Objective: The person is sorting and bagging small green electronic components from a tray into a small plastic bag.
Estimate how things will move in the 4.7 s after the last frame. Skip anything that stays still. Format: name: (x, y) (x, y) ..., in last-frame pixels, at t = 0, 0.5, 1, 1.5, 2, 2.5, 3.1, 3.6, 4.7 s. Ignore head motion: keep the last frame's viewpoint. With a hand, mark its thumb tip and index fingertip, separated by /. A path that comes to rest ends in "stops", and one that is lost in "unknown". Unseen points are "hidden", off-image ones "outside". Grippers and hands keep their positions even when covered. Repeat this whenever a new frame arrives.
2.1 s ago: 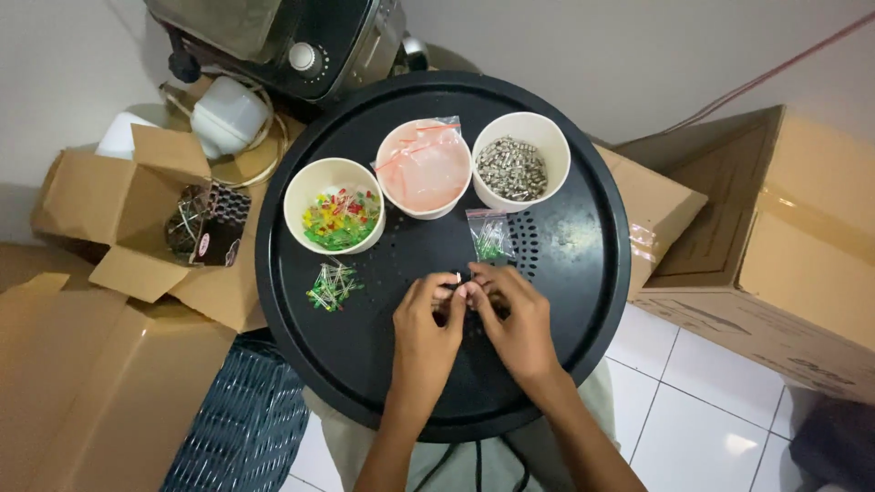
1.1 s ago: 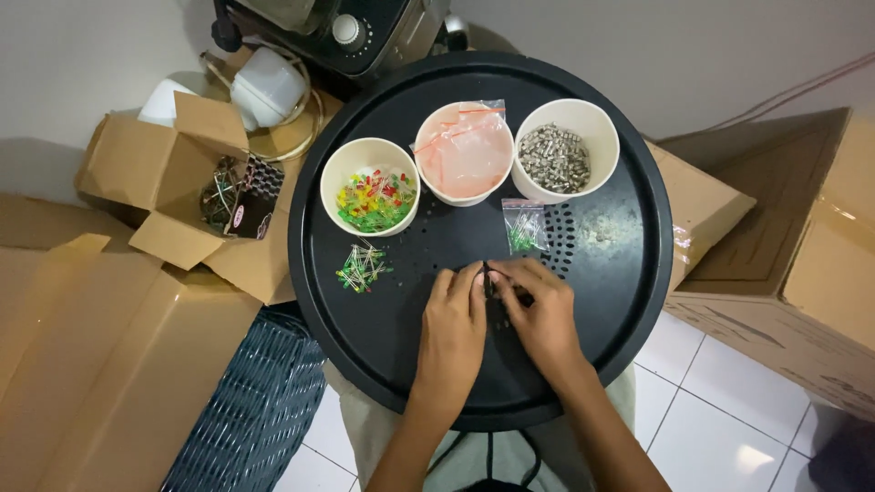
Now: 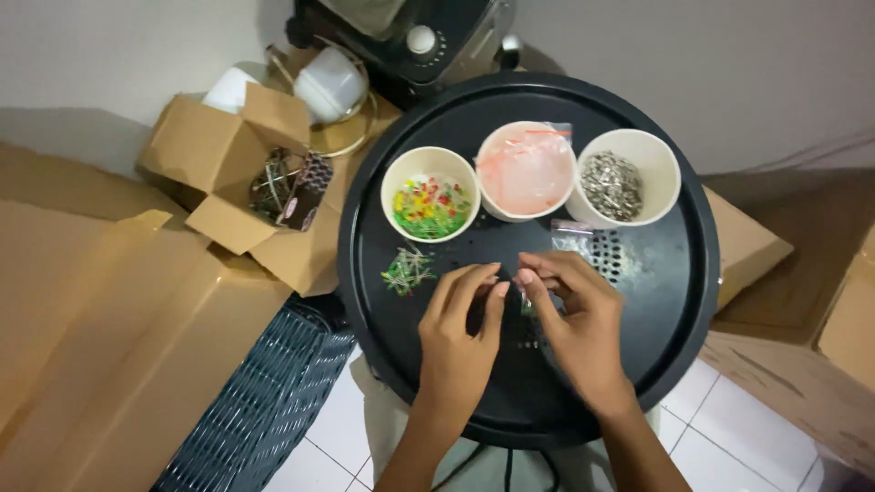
green LED: hidden hidden hidden hidden hidden (405, 284) (459, 278) (554, 294) (529, 302)
left hand: (501, 289)/(500, 269) (371, 279)/(370, 262) (393, 288)/(399, 264) (396, 277)/(400, 260) (394, 276)/(400, 258) (391, 288)/(398, 276) (464, 295)/(461, 279) (550, 312)/(556, 285) (524, 312)/(524, 293)
right hand: (523, 277)/(519, 260) (405, 275)/(396, 262) (422, 282)/(415, 267) (427, 270)/(419, 255) (420, 271)/(411, 257) (416, 293)/(412, 283) (476, 292)/(468, 279) (570, 306)/(563, 286) (534, 302)/(533, 288)

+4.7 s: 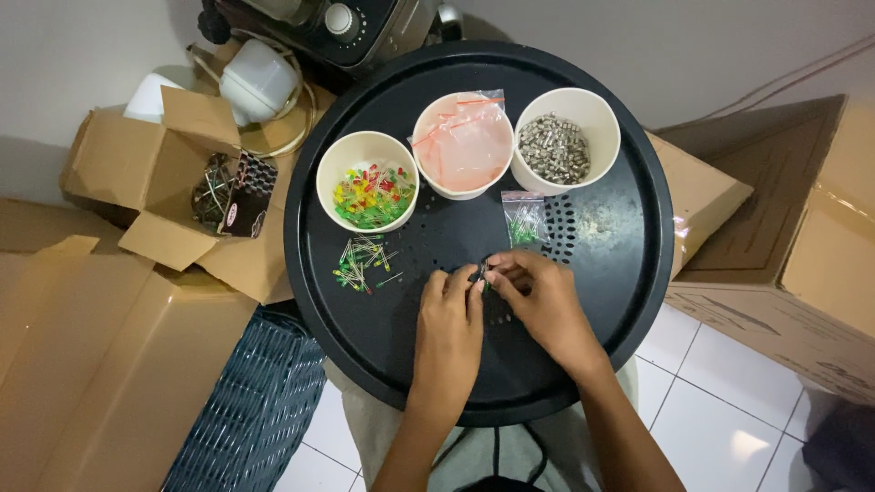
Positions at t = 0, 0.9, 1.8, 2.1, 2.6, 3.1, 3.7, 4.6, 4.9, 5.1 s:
green LED: hidden hidden hidden hidden hidden hidden (345, 268) (448, 271) (512, 255) (521, 256)
left hand: (478, 288)/(476, 269) (472, 279)/(474, 265) (318, 271)/(310, 249) (328, 281)/(325, 264) (347, 292)/(349, 270) (348, 287)/(352, 283) (332, 280)/(333, 280) (435, 283)/(440, 272) (497, 280)/(490, 258) (507, 283)/(506, 259)
right hand: (489, 277)/(487, 262) (494, 263)/(491, 252) (359, 255)/(353, 239) (348, 258)/(343, 253) (376, 267)/(365, 255) (371, 268)/(363, 259) (364, 273)/(365, 271) (452, 279)/(453, 297) (515, 271)/(509, 282) (523, 271)/(519, 275)

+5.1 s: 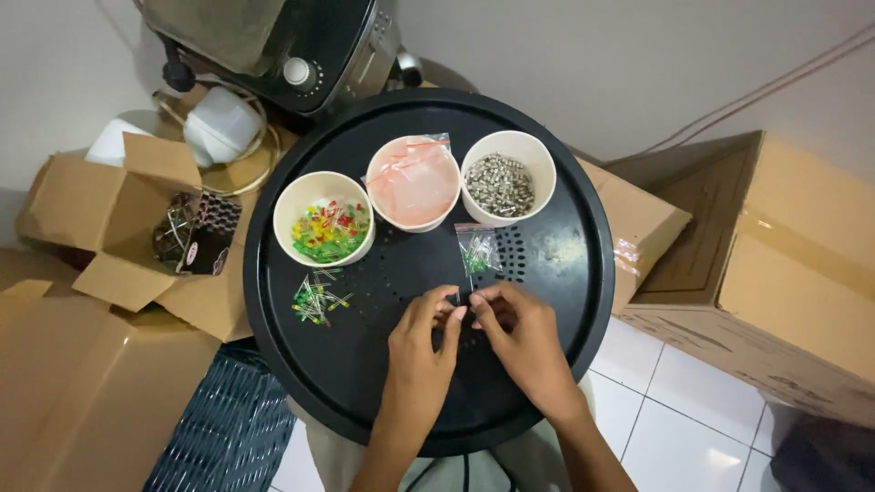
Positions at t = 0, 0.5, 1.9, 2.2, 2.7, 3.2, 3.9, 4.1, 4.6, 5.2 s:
green LED: (472, 287) (452, 298) hidden hidden hidden hidden hidden hidden hidden hidden
left hand: (458, 313)/(458, 290) (440, 313)/(441, 292) (442, 327)/(436, 297) (409, 310)/(407, 286) (273, 324)/(272, 307) (286, 337)/(278, 306) (287, 343)/(298, 315) (290, 331)/(287, 306) (294, 332)/(291, 287) (280, 324)/(279, 293)
right hand: (473, 302)/(470, 305) (456, 311)/(453, 311) (455, 297)/(441, 290) (444, 288)/(435, 276) (310, 298)/(301, 284) (292, 305)/(278, 299) (319, 314)/(307, 305) (314, 313)/(308, 300) (308, 313)/(297, 294) (298, 310)/(297, 305)

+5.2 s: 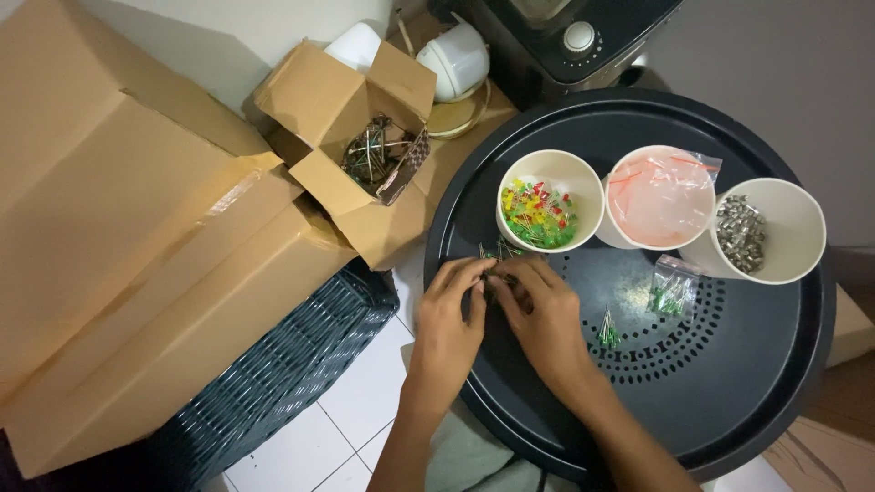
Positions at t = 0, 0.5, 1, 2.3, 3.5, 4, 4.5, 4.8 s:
green LED: hidden hidden (498, 284) (504, 294) (649, 317) (648, 329) (624, 320) hidden
left hand: (478, 287)/(493, 258) (495, 293)/(502, 266) (493, 293)/(500, 278) (504, 309)/(497, 281) (649, 331)/(648, 300) (636, 347)/(651, 322) (628, 351)/(632, 323) (618, 342)/(625, 318)
right hand: (493, 280)/(493, 274) (508, 287)/(503, 272) (512, 288)/(504, 275) (515, 314)/(510, 287) (658, 329)/(653, 303) (678, 353)/(681, 328) (646, 343)/(639, 313) (650, 347)/(638, 322)

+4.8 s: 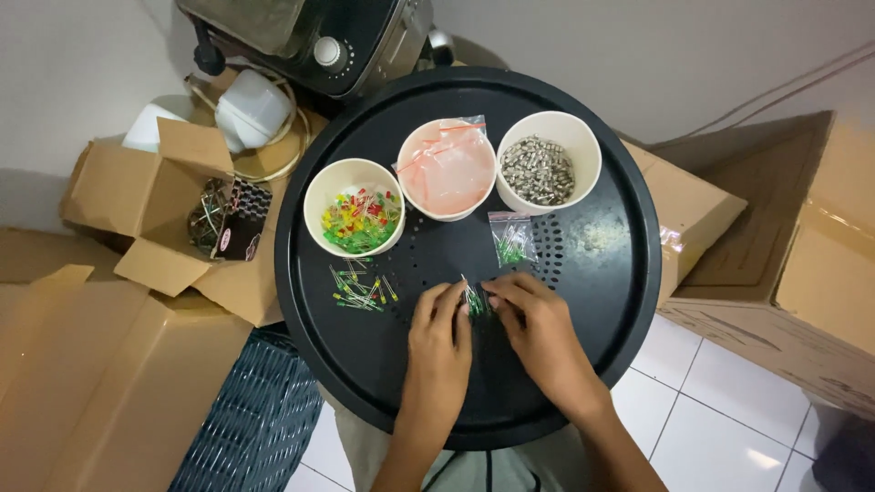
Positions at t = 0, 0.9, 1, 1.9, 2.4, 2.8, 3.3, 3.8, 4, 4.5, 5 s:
left hand: (464, 308)/(468, 282) (429, 295)/(428, 265) (386, 298)/(382, 269) (328, 316)/(320, 287) (342, 330)/(346, 303) (340, 320)/(341, 303) (337, 316)/(340, 298) (342, 325)/(331, 290) (333, 320)/(338, 302) (336, 314)/(340, 305) (332, 312)/(331, 295)
right hand: (494, 301)/(478, 282) (467, 279)/(464, 260) (434, 280)/(431, 266) (362, 298)/(357, 287) (371, 317)/(364, 311) (366, 316)/(354, 296) (362, 308)/(360, 300) (363, 309)/(356, 300) (358, 313)/(349, 302) (354, 323)/(351, 313) (350, 315)/(339, 294)

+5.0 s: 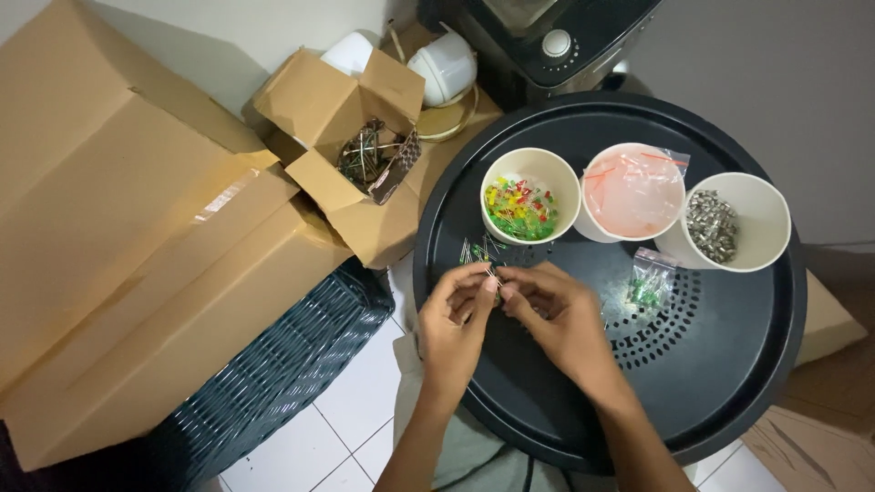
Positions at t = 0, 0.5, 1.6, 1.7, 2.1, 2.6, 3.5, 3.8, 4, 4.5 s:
bunch of green LEDs: (594, 325) (594, 325) (604, 326) (602, 328) (600, 327) (602, 330) (601, 328) (604, 332) (605, 332) (635, 341)
green LED: (494, 276) (619, 302) hidden hidden hidden hidden hidden hidden hidden hidden
left hand: (489, 283)/(486, 268) (604, 303)/(609, 288) (613, 354)/(626, 296) (611, 356)/(628, 301) (611, 355)/(622, 304) (605, 344)/(615, 305) (610, 339)/(619, 312) (601, 349)/(613, 311) (605, 345)/(606, 309) (640, 313)/(640, 281)
right hand: (504, 293)/(498, 269) (629, 317)/(629, 283) (633, 330)/(626, 309) (625, 326)/(617, 307) (630, 319)/(622, 305) (626, 328)/(613, 313) (614, 334)/(611, 320) (620, 334)/(616, 319) (622, 333)/(619, 318) (674, 323)/(669, 312)

